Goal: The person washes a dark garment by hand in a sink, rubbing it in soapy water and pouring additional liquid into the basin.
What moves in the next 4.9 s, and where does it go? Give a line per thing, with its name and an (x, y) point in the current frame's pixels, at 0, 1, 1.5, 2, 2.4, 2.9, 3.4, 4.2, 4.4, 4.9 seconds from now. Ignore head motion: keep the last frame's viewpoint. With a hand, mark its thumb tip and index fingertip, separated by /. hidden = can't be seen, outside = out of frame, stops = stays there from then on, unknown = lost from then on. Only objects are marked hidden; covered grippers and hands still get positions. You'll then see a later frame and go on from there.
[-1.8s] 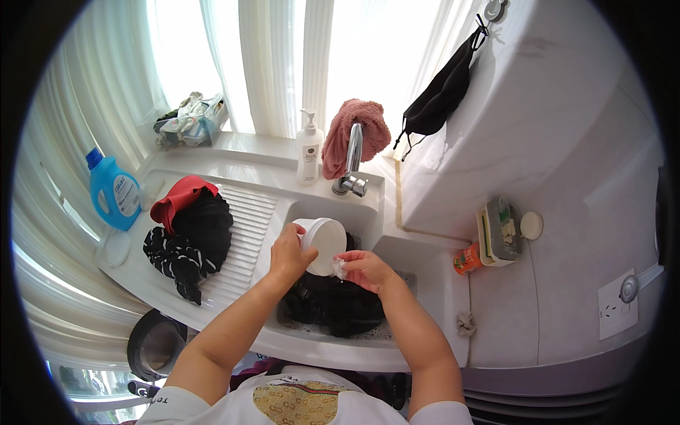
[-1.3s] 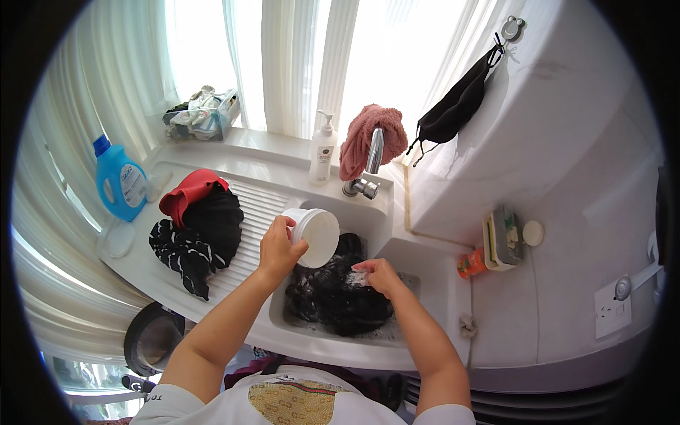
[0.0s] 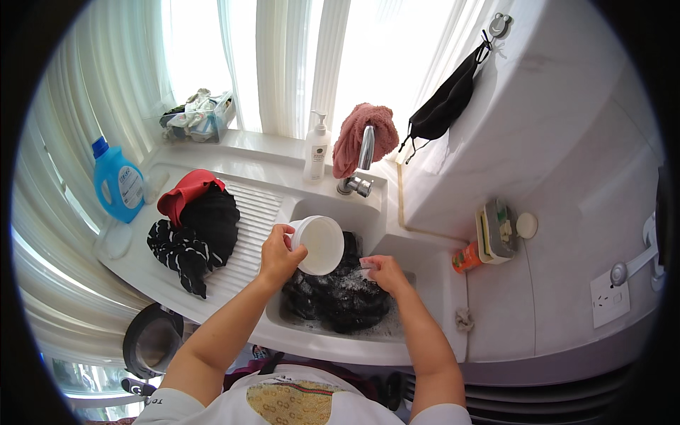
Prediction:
white plastic tub: (316, 244) (270, 210) (280, 164) stops
wet black garment: (335, 292) (335, 292) (335, 292) (340, 289) (336, 288) (338, 285) (336, 291) (337, 282) (336, 283) (346, 282)
left hand: (301, 248)/(290, 233) (256, 216)/(248, 216) (272, 167)/(261, 175) (331, 281)/(327, 261) (329, 270)/(324, 261) (327, 243)/(328, 243) (332, 260)/(333, 259) (326, 251)/(334, 256) (338, 257)/(336, 265) (341, 253)/(341, 252)
right hand: (367, 273)/(362, 261) (345, 249)/(339, 248) (351, 255)/(348, 258) (351, 296)/(360, 264) (347, 287)/(368, 250) (370, 268)/(369, 266) (346, 274)/(349, 269) (340, 253)/(344, 264) (349, 251)/(348, 265) (402, 242)/(399, 252)

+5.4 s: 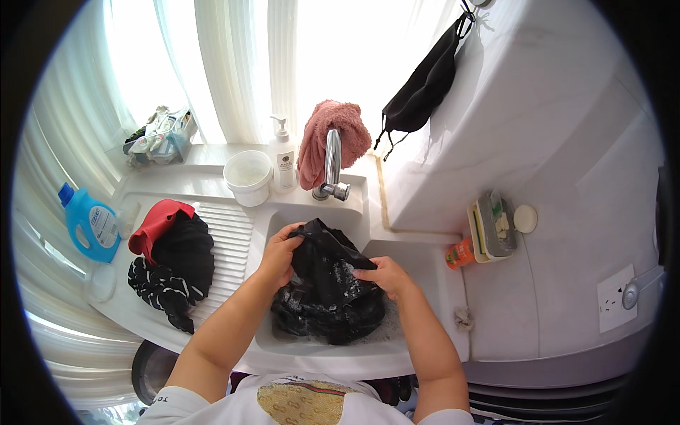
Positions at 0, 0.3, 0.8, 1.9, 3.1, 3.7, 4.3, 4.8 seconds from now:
wet black garment: (327, 287) (322, 298) (324, 292) (321, 299) (327, 299) (326, 302) (322, 297) (335, 288)
left hand: (305, 236)/(313, 229) (308, 254)/(315, 255) (292, 245)/(305, 248) (273, 261)/(275, 260) (295, 276)/(288, 273) (286, 271)/(284, 267) (300, 263)/(303, 262) (307, 263)/(313, 277)
right hand: (353, 275)/(351, 269) (338, 275)/(335, 262) (348, 276)/(356, 254) (349, 290)/(349, 286) (340, 319)/(348, 311) (365, 284)/(368, 284) (352, 263)/(351, 266) (311, 264)/(316, 276)

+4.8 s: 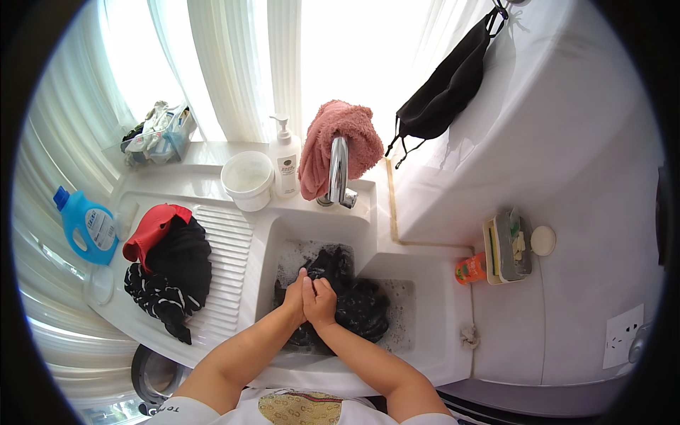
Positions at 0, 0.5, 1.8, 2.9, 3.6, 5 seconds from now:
wet black garment: (339, 300) (326, 312) (328, 312) (340, 311) (322, 316) (345, 314)
left hand: (310, 272)/(316, 284) (317, 262)/(303, 260) (316, 266)/(308, 256) (306, 271)/(315, 275) (312, 264)/(300, 266) (314, 264)/(317, 271)
right hand: (314, 274)/(319, 285) (325, 272)/(334, 266) (330, 276)/(334, 267) (307, 280)/(312, 288) (332, 286)/(339, 281) (312, 273)/(316, 280)

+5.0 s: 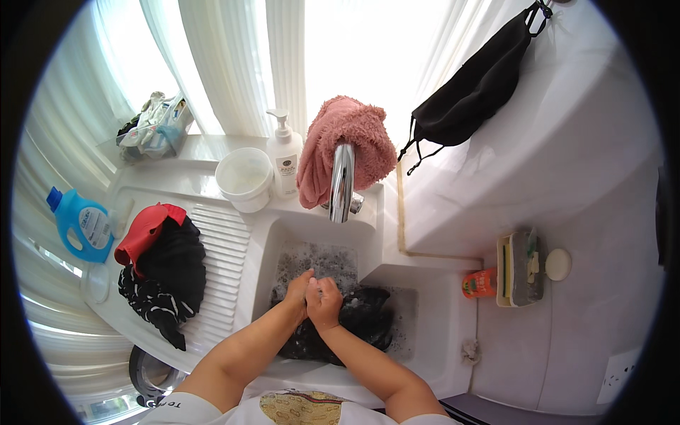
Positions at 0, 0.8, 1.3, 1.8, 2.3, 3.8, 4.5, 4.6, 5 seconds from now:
wet black garment: (344, 323) (329, 325) (341, 320) (321, 323) (333, 323) (332, 323) (326, 327) (323, 320) (319, 326)
left hand: (315, 268)/(318, 275) (311, 261)/(321, 265) (307, 268)/(313, 277) (306, 275)/(294, 269) (302, 255)/(316, 260) (306, 258)/(321, 268) (316, 273)/(323, 280) (307, 265)/(313, 274) (303, 277)/(294, 276)
right hand: (311, 280)/(316, 287) (310, 276)/(323, 280) (300, 287)/(308, 293) (320, 282)/(329, 264) (298, 292)/(316, 295) (311, 285)/(319, 286) (333, 265)/(334, 275) (338, 257)/(343, 264) (328, 279)/(336, 272)

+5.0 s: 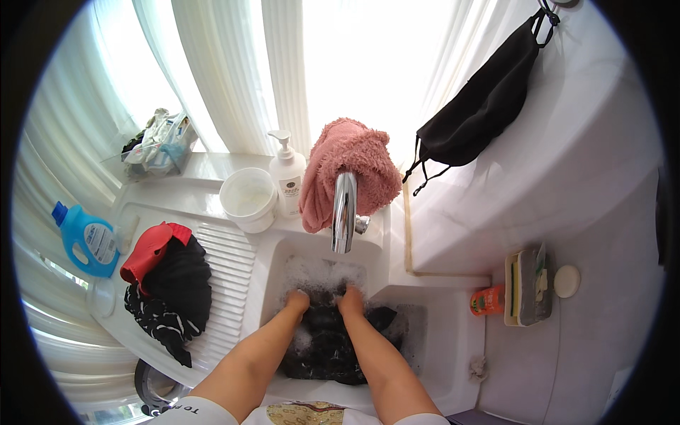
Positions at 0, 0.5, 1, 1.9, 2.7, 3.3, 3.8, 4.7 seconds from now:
wet black garment: (326, 342) (332, 344) (334, 349) (330, 343) (345, 338) (329, 330) (325, 345) (334, 342)
left hand: (310, 294)/(301, 293) (326, 291)/(329, 299) (322, 292)/(327, 296) (327, 298)/(317, 284) (304, 289)/(315, 294) (311, 276)/(296, 273) (320, 300)/(316, 284) (313, 287)/(318, 289)
right hand: (335, 296)/(343, 289) (336, 294)/(341, 303) (332, 294)/(337, 303) (340, 303)/(337, 294) (300, 322)/(313, 319) (338, 284)/(353, 275) (336, 295)/(335, 281) (322, 298)/(335, 297)

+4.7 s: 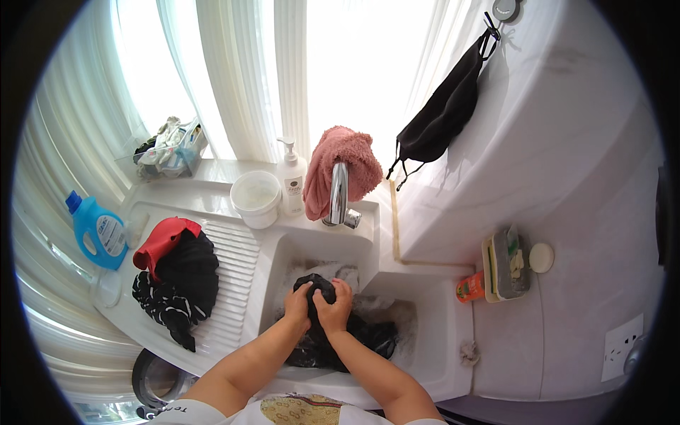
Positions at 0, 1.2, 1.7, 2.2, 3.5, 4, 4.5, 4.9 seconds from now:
left hand: (308, 280)/(313, 283) (307, 283)/(305, 276) (313, 281)/(318, 286) (303, 283)/(308, 287) (293, 278)/(305, 283) (301, 283)/(312, 289) (312, 295)/(306, 285) (299, 280)/(303, 280)
right hand: (318, 288)/(329, 287) (332, 288)/(333, 277) (328, 284)/(334, 287) (309, 297)/(315, 303) (313, 295)/(324, 291) (323, 291)/(331, 293) (332, 299)/(325, 284) (329, 287)/(330, 273)

